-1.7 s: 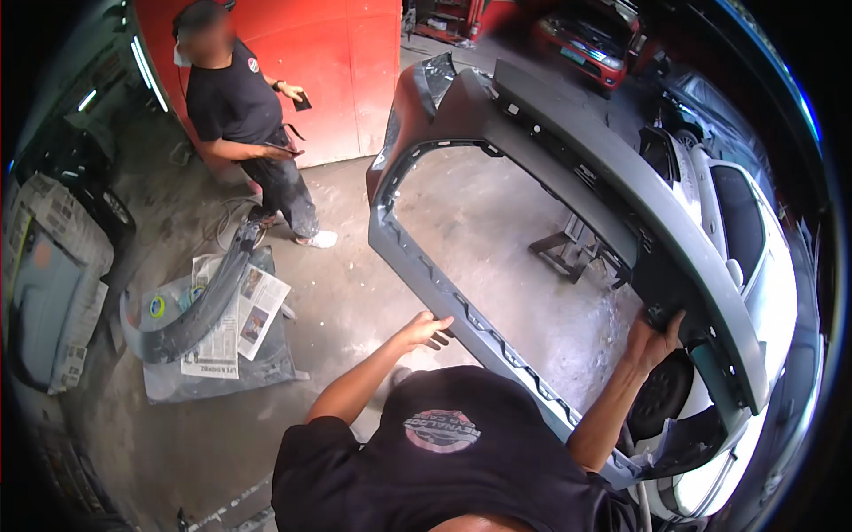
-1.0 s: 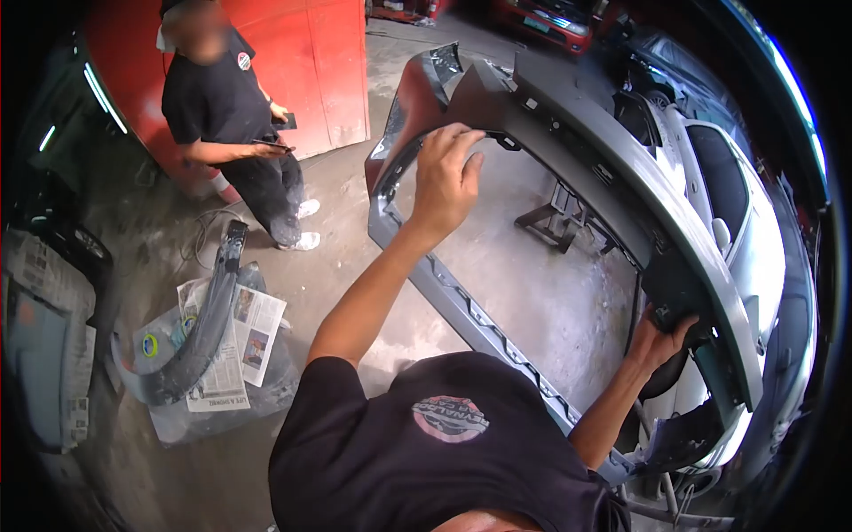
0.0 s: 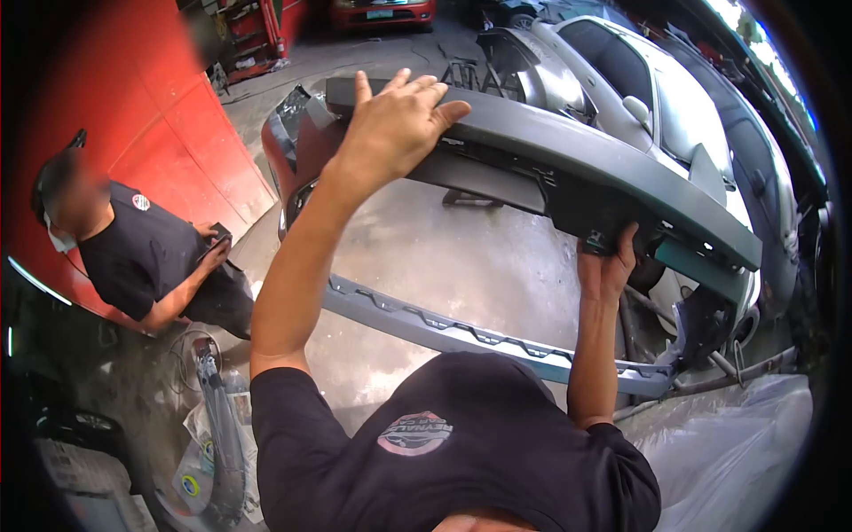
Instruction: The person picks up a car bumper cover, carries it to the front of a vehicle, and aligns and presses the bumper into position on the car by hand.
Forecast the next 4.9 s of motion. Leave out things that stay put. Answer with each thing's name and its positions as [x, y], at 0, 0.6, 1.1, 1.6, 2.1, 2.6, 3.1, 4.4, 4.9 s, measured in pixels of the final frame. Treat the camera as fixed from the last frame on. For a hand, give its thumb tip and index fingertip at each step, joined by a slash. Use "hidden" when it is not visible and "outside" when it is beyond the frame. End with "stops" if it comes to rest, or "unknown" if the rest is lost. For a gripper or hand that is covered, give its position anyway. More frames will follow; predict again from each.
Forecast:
dark gray car bumper cover: [586, 180] [592, 180] [535, 154] [544, 163] [463, 165] [525, 158] [517, 119] [385, 17] [359, 15]
left hand: [464, 109]/[437, 87] [572, 208]/[570, 158] [664, 230]/[654, 168] [281, 130]/[274, 122] [247, 239]/[246, 229] [359, 314]/[368, 309] [367, 277]/[369, 271] [351, 96]/[355, 104] [333, 81]/[337, 83]
right hand: [636, 227]/[626, 202] [642, 220]/[629, 197] [639, 225]/[626, 198] [643, 226]/[631, 201] [653, 225]/[639, 202] [660, 238]/[645, 207] [626, 196]/[615, 171] [402, 14]/[403, 12] [369, 10]/[374, 10]

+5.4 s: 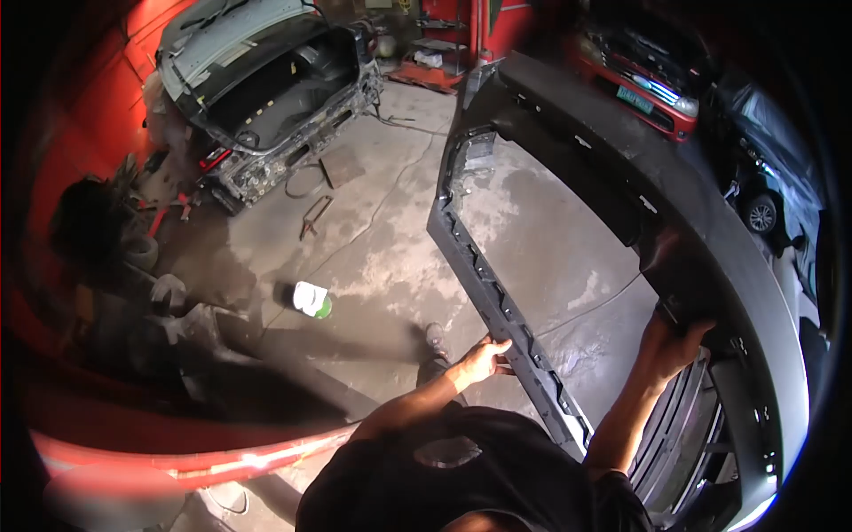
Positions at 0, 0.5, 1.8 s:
dark gray car bumper cover: [672, 219] [545, 72] outside
left hand: [511, 341]/[518, 334] [445, 185]/[459, 191] [453, 47]/[445, 48]
right hand: [713, 327]/[715, 284] [569, 77]/[564, 63] outside

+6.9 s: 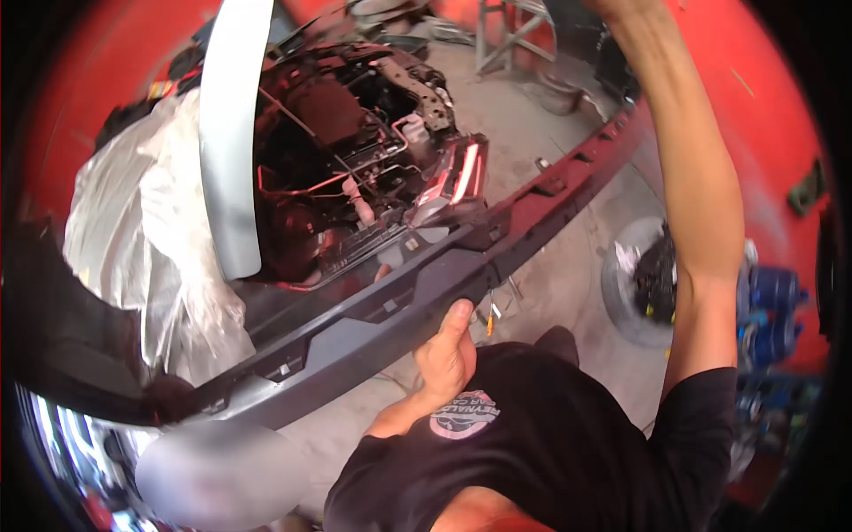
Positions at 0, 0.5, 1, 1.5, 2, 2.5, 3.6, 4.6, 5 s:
dark gray car bumper cover: hidden [619, 170] [532, 70] [531, 85] [537, 36] [528, 21] [510, 17] [506, 43] [492, 43]

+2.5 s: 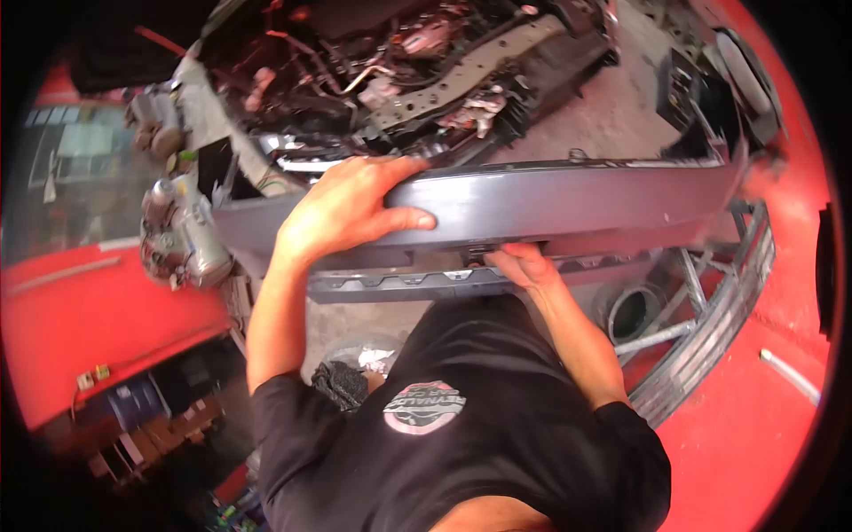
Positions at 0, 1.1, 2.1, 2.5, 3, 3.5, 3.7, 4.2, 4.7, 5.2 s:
dark gray car bumper cover: [479, 210] [620, 199] [544, 187] [549, 161] [578, 119] [577, 93] [576, 80] [574, 79] [580, 76] [603, 67]
left hand: [428, 224]/[415, 164] [574, 225]/[551, 205] [558, 186]/[544, 179] [562, 154]/[549, 152] [565, 125]/[554, 120] [560, 100]/[549, 98] [558, 92]/[546, 89] [547, 91]/[534, 88] [550, 96]/[536, 90] [582, 79]/[574, 73]
right hand: [501, 247]/[484, 211] [684, 211]/[685, 181] [646, 142]/[646, 122] [642, 118]/[642, 98] [633, 90]/[631, 75] [619, 68]/[614, 54] [612, 67]/[609, 53] [602, 63]/[595, 52] [598, 66]/[591, 58] [593, 53]/[590, 52]

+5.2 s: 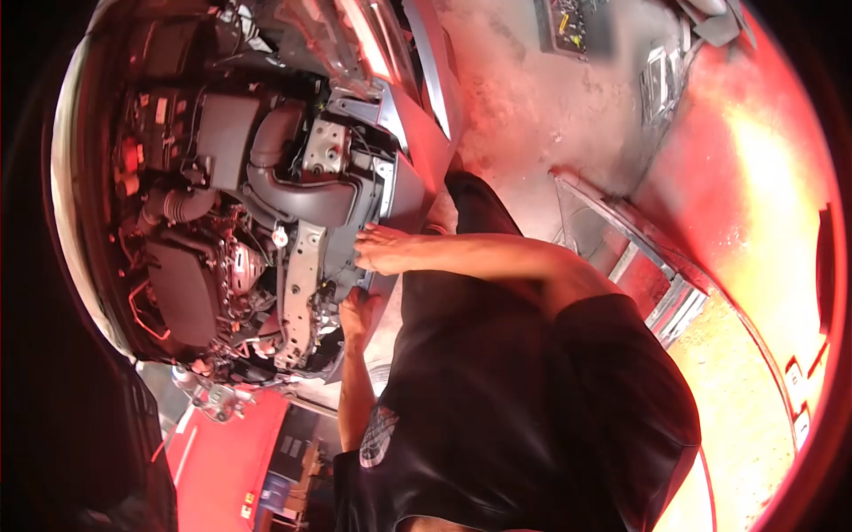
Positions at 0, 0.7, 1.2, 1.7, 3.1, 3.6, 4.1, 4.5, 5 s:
dark gray car bumper cover: [399, 226] [407, 224] [406, 217] [404, 214] [391, 240] [391, 237] [374, 274] [370, 315] [358, 352]
left hand: [377, 299]/[366, 297] [378, 306]/[368, 298] [382, 297]/[371, 297] [379, 289]/[370, 291] [379, 293]/[363, 289] [378, 295]/[364, 289] [375, 293]/[364, 289] [370, 300]/[355, 294] [324, 374]/[321, 382]
right hand: [370, 262]/[367, 258] [448, 127]/[465, 118] [448, 126]/[464, 116] [440, 119]/[456, 116] [393, 120]/[409, 87] [390, 125]/[402, 87] [373, 168]/[355, 143] [387, 286]/[361, 281] [383, 284]/[366, 279]

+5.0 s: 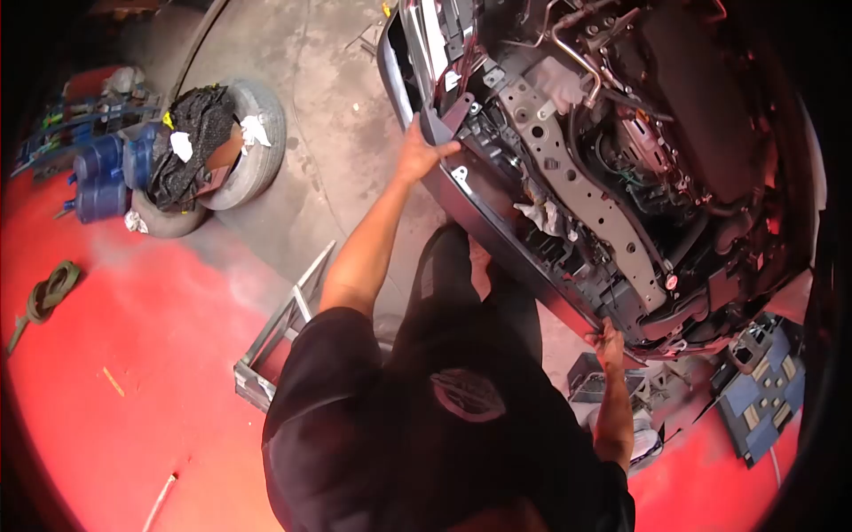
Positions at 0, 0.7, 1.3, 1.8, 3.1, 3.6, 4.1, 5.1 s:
dark gray car bumper cover: [513, 259] [521, 251] [528, 248] [529, 247] [459, 195] [439, 174] [441, 162] [434, 140]
left hand: [449, 145]/[412, 114] [460, 137]/[426, 95] [466, 127]/[430, 92] [451, 149]/[464, 160] [433, 156]/[419, 155] [381, 44]/[389, 57] [385, 50]/[401, 52] [374, 45]/[390, 53]
right hand: [591, 335]/[601, 323] [599, 333]/[605, 327] [602, 333]/[608, 327] [596, 333]/[609, 323] [475, 197]/[495, 189] [476, 197]/[495, 190] [474, 195]/[496, 192] [481, 203]/[508, 197]

